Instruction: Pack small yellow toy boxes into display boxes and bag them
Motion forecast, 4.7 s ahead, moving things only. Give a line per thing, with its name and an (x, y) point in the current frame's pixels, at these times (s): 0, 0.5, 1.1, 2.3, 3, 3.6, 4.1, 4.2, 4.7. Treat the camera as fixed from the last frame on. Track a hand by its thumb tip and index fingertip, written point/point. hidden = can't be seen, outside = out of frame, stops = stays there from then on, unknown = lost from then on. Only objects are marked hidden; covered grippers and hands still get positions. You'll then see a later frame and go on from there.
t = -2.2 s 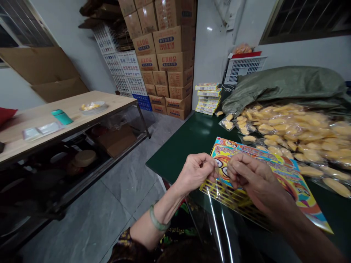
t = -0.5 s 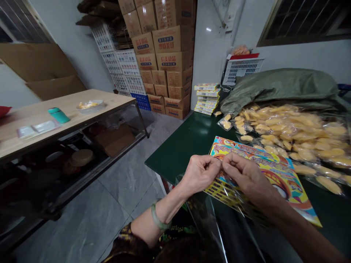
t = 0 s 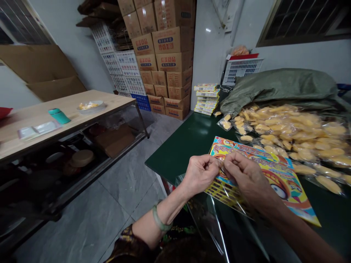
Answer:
clear plastic bag: (225, 212) (225, 212) (224, 212) (227, 217) (236, 220) (241, 216) (233, 224) (232, 224) (224, 224)
left hand: (220, 163)/(219, 173) (225, 164)/(221, 172) (220, 169)/(221, 174) (218, 170)/(222, 175) (223, 171)/(220, 180) (221, 160)/(220, 160) (226, 168)/(223, 171) (222, 164)/(220, 170) (219, 169)/(218, 176)
right hand: (223, 162)/(228, 172) (221, 166)/(225, 174) (220, 161)/(227, 168) (223, 160)/(230, 170) (231, 167)/(235, 175) (228, 163)/(235, 170) (225, 166)/(232, 173) (233, 158)/(237, 164) (223, 173)/(222, 172)

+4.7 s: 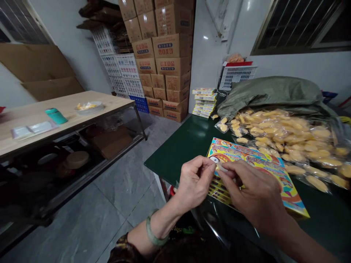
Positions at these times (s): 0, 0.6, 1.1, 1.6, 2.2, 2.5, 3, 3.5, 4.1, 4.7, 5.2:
clear plastic bag: (222, 216) (220, 212) (224, 217) (222, 218) (220, 216) (218, 217) (217, 218) (215, 216) (216, 216) (212, 213) (210, 208)
left hand: (217, 165)/(216, 173) (217, 166)/(216, 174) (219, 169)/(224, 175) (221, 170)/(222, 177) (213, 167)/(211, 173) (216, 170)/(212, 176) (215, 171)/(213, 179) (213, 169)/(212, 180) (209, 173)/(207, 180) (207, 170)/(206, 183) (206, 166)/(205, 177)
right hand: (221, 169)/(220, 169) (228, 162)/(227, 170) (225, 169)/(220, 172) (223, 170)/(224, 179) (224, 161)/(221, 169) (216, 164)/(219, 175) (215, 168)/(223, 177) (216, 170)/(221, 178) (211, 165)/(218, 174) (209, 168)/(211, 179) (204, 165)/(207, 173)

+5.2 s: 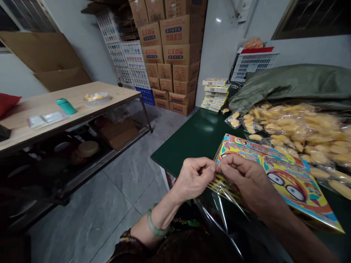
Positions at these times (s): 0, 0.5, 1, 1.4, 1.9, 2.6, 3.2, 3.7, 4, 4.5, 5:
clear plastic bag: (224, 212) (223, 205) (220, 207) (226, 211) (229, 210) (235, 211) (235, 212) (243, 216) (246, 217) (243, 215) (237, 220)
left hand: (221, 166)/(218, 177) (219, 161)/(222, 170) (217, 160)/(220, 168) (217, 159)/(215, 165) (214, 160)/(214, 168) (216, 159)/(214, 168) (223, 165)/(225, 171) (226, 167)/(224, 177) (226, 168)/(223, 176) (225, 168)/(221, 177) (226, 175)/(230, 185)
right hand: (218, 165)/(220, 173) (218, 161)/(221, 169) (217, 161)/(217, 168) (223, 158)/(220, 151) (218, 158)/(215, 163) (217, 163)/(215, 164) (228, 164)/(224, 153) (221, 171)/(219, 172) (222, 168)/(222, 168) (221, 166)/(219, 163) (230, 172)/(228, 182)

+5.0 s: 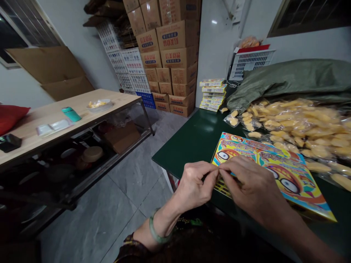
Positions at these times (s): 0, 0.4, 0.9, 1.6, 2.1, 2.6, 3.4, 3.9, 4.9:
clear plastic bag: (230, 212) (232, 215) (229, 204) (246, 208) (240, 170) (243, 171) (263, 178) (251, 166) (252, 167)
left hand: (219, 171)/(224, 181) (222, 175)/(224, 186) (216, 175)/(220, 182) (235, 159)/(229, 157) (245, 139)/(231, 132) (246, 139)/(233, 131) (239, 134)/(231, 131) (233, 124)/(226, 123) (232, 126)/(227, 125)
right hand: (223, 168)/(222, 178) (226, 170)/(226, 180) (228, 165)/(229, 172) (268, 159)/(270, 164) unknown

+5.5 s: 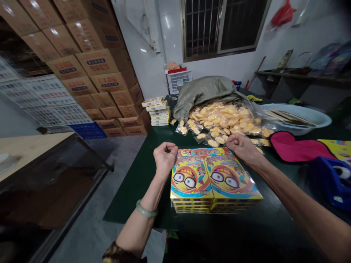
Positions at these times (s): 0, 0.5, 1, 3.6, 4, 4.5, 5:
clear plastic bag: (211, 178) (211, 180) (211, 180) (200, 179) (220, 173) (222, 174) (216, 165)
stack of yellow cartoon toy boxes: (211, 180) (211, 180) (211, 180) (202, 185) (221, 179) (220, 183) (220, 183)
left hand: (178, 147)/(176, 147) (177, 148)/(176, 149) (176, 148)/(175, 150) (168, 183)/(163, 169) (196, 193)/(187, 168) (193, 177)/(192, 176) (188, 147)/(185, 152)
right hand: (226, 144)/(230, 142) (226, 146)/(229, 144) (226, 147)/(228, 145) (220, 157)/(212, 162) (252, 196)/(247, 162) (260, 189)/(248, 175) (232, 141)/(235, 147)

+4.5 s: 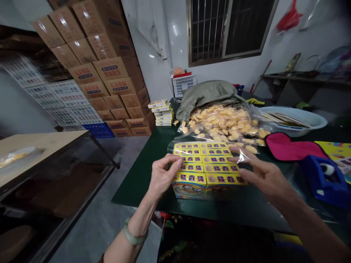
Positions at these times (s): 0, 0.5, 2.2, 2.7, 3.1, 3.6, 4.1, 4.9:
clear plastic bag: (207, 161) (205, 155) (207, 163) (205, 174) (206, 177) (197, 177) (198, 177) (198, 180)
stack of yellow cartoon toy boxes: (207, 169) (207, 169) (207, 166) (208, 183) stops
left hand: (183, 162)/(183, 162) (182, 139)/(180, 145) (184, 139)/(178, 142) (177, 165)/(178, 173) (174, 161)/(179, 167) (174, 161)/(179, 168) (171, 162)/(177, 169) (172, 163)/(176, 171)
right hand: (235, 171)/(229, 163) (218, 135)/(222, 141) (215, 140)/(219, 145) (232, 181)/(236, 190) (236, 162)/(238, 165) (170, 158)/(176, 158) (168, 150)/(178, 154) (170, 165)/(176, 167)

